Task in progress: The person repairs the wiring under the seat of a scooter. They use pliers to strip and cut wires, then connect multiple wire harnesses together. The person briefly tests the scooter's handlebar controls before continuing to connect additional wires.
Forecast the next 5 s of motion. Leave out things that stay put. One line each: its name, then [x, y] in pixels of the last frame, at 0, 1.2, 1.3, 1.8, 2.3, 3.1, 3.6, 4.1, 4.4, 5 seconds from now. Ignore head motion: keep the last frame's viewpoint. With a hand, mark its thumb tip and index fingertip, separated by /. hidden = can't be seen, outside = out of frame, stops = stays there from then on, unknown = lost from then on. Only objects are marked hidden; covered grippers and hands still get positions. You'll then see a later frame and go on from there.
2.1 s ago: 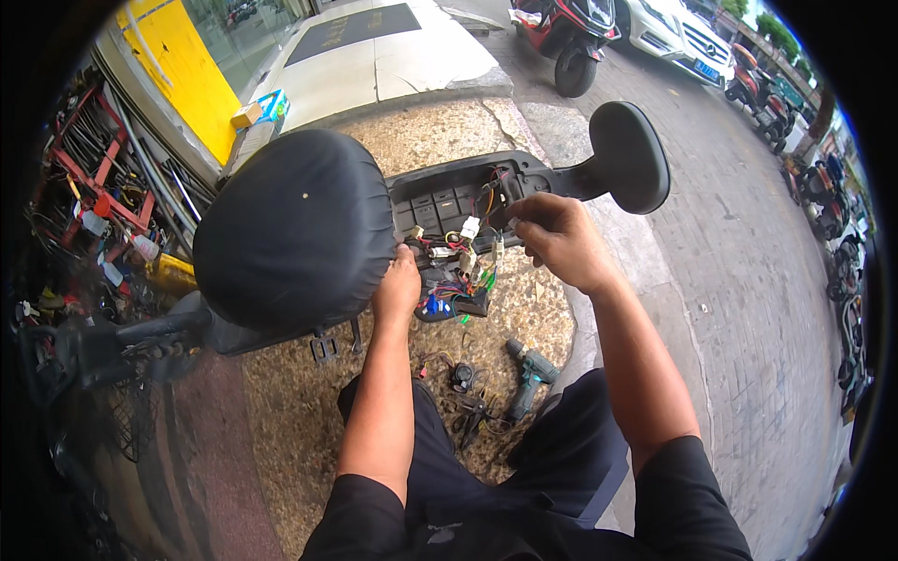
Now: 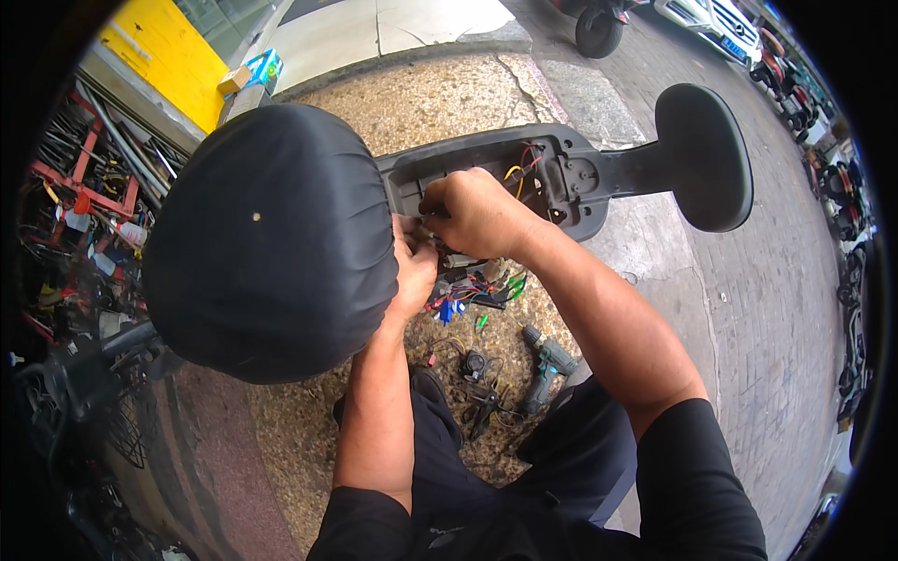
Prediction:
multicolored wire harness with connectors: [460, 266] [463, 267] [463, 268] [461, 271] [463, 265] [449, 266] [444, 264] [440, 264] [441, 263] [447, 263]
left hand: [423, 247]/[420, 231] [420, 242]/[414, 225] [420, 242]/[415, 226] [420, 241]/[414, 225] [408, 200]/[404, 219] [392, 202]/[395, 218] [393, 200]/[389, 216] [390, 206]/[382, 219] [382, 201]/[376, 215] [388, 201]/[387, 220]
right hand: [435, 221]/[432, 216] [424, 214]/[435, 221] [422, 215]/[435, 223] [423, 219]/[431, 230] [532, 212]/[522, 232] [493, 349]/[500, 350] [491, 351]/[502, 349] [492, 350]/[502, 348] [493, 351]/[500, 349] [493, 344]/[502, 341]

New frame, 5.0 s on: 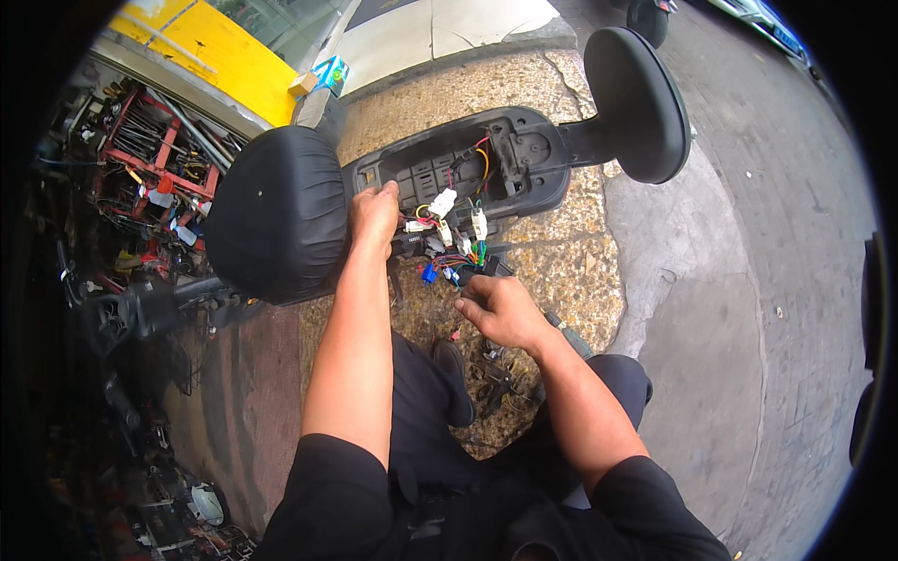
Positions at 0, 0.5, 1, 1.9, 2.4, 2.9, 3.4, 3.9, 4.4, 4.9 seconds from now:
multicolored wire harness with connectors: [445, 237] [444, 235] [434, 229] [439, 215] [443, 211] [440, 219] [426, 225] [419, 228] [446, 219] [448, 217]
left hand: [391, 185]/[394, 201] [396, 195]/[397, 195] [391, 208]/[396, 197] [436, 230]/[426, 216] [430, 210]/[424, 199] [426, 210]/[423, 209] [416, 215]/[414, 212] [408, 217]/[404, 206] [405, 232]/[401, 225] [427, 231]/[418, 234]
right hand: [460, 304]/[474, 305] [476, 252]/[489, 242] [440, 253]/[457, 237] [450, 200]/[461, 204] [448, 200]/[460, 199] [441, 225]/[450, 203] [426, 250]/[423, 203] [422, 255]/[414, 210] [457, 204]/[463, 185] [466, 189]/[471, 175]

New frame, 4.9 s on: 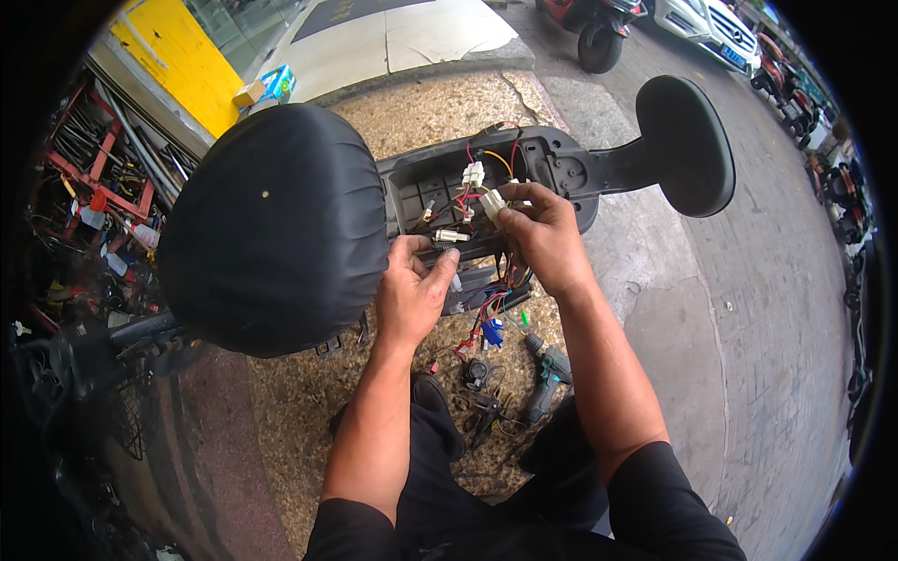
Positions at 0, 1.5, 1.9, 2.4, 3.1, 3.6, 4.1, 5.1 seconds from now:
multicolored wire harness with connectors: [473, 241] [469, 241] [470, 241] [471, 244] [469, 252] [459, 262] [466, 262] [466, 268]
left hand: [446, 257]/[433, 261] [398, 277]/[398, 277] [404, 274]/[404, 275] [408, 273]/[410, 272] [434, 274]/[432, 280] [426, 285]/[422, 276] [421, 285]/[421, 279] [380, 294]/[386, 298]
right hand: [499, 212]/[497, 195] [501, 217]/[498, 206] [500, 223]/[495, 214] [500, 230]/[497, 220] [497, 238]/[494, 226] [490, 274]/[502, 269] [444, 345]/[456, 331] [434, 410]/[436, 399]

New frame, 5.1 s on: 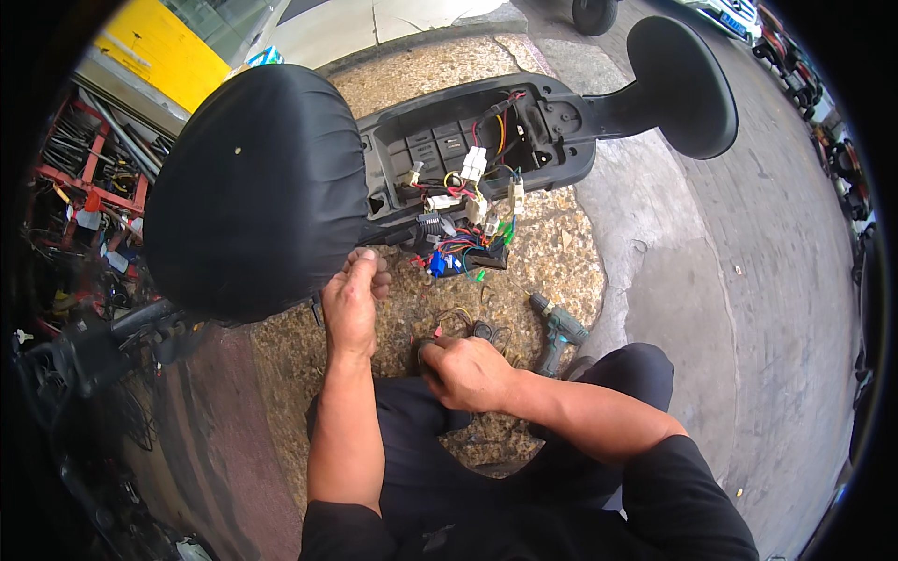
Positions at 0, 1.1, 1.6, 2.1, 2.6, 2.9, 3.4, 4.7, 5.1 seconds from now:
multicolored wire harness with connectors: [460, 222] [470, 232] [466, 226] [467, 220] [460, 213] [424, 211] [444, 222] [426, 401] [426, 401]
black electric scooter: [255, 203] [255, 203] [255, 203] [255, 203] [255, 203] [255, 203] [255, 203] [237, 243] [239, 264]
left hand: [371, 252]/[379, 257] [470, 315]/[469, 313] [430, 243]/[426, 236] [397, 193]/[413, 154] [403, 200]/[406, 171] [401, 190]/[401, 156] [398, 184]/[397, 162] [365, 318]/[348, 294] [96, 479]/[88, 476]
right hand: [434, 372]/[436, 361] [484, 322]/[492, 298] [486, 320]/[480, 292] [484, 332]/[480, 304] [477, 311]/[475, 287] [420, 195]/[436, 170] [428, 189]/[448, 175] [278, 70]/[320, 50] [285, 102]/[315, 77]

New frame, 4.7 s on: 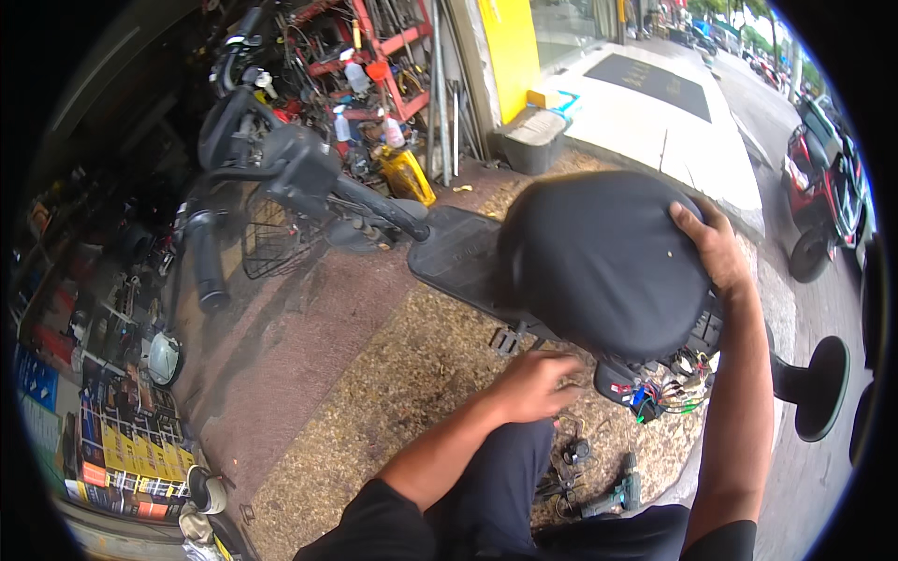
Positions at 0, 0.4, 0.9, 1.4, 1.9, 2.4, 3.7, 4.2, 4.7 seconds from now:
black electric scooter: [575, 271] [563, 283] [560, 295] [532, 334] [472, 367] [519, 341] [522, 317] stops
left hand: [590, 388]/[589, 364] [274, 278]/[268, 265] [243, 287]/[250, 266] [198, 346]/[198, 325] [149, 224]/[144, 214] [173, 190]/[181, 182] [182, 348]/[160, 334] stops
right hand: [688, 208]/[693, 202] [676, 231]/[684, 221] [673, 258]/[683, 241] [630, 302]/[659, 266] [624, 337]/[653, 288] [613, 359]/[653, 306] [610, 313]/[648, 266] [617, 305]/[645, 263] [618, 301]/[645, 261]

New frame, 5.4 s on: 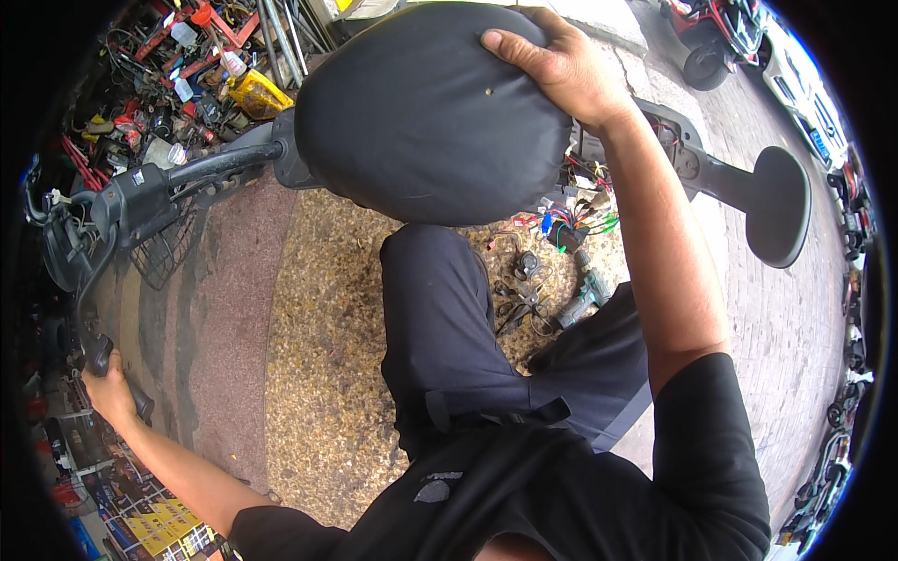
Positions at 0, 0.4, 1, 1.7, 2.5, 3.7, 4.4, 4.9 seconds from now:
black electric scooter: [404, 123] [404, 124] [403, 124] [398, 125] [317, 171] [322, 173] [326, 163] [334, 159]
left hand: [110, 353]/[91, 359] [110, 353]/[90, 359] [111, 354]/[90, 359] [120, 360]/[89, 363] [132, 338]/[103, 348] [115, 316]/[95, 332] [113, 312]/[88, 330] [127, 282]/[105, 273]
right hand: [484, 33]/[503, 19] [484, 34]/[505, 20] [483, 35]/[504, 20] [502, 48]/[525, 24] [516, 43]/[518, 19] [522, 38]/[527, 15] [522, 41]/[527, 17] [544, 37]/[549, 18]

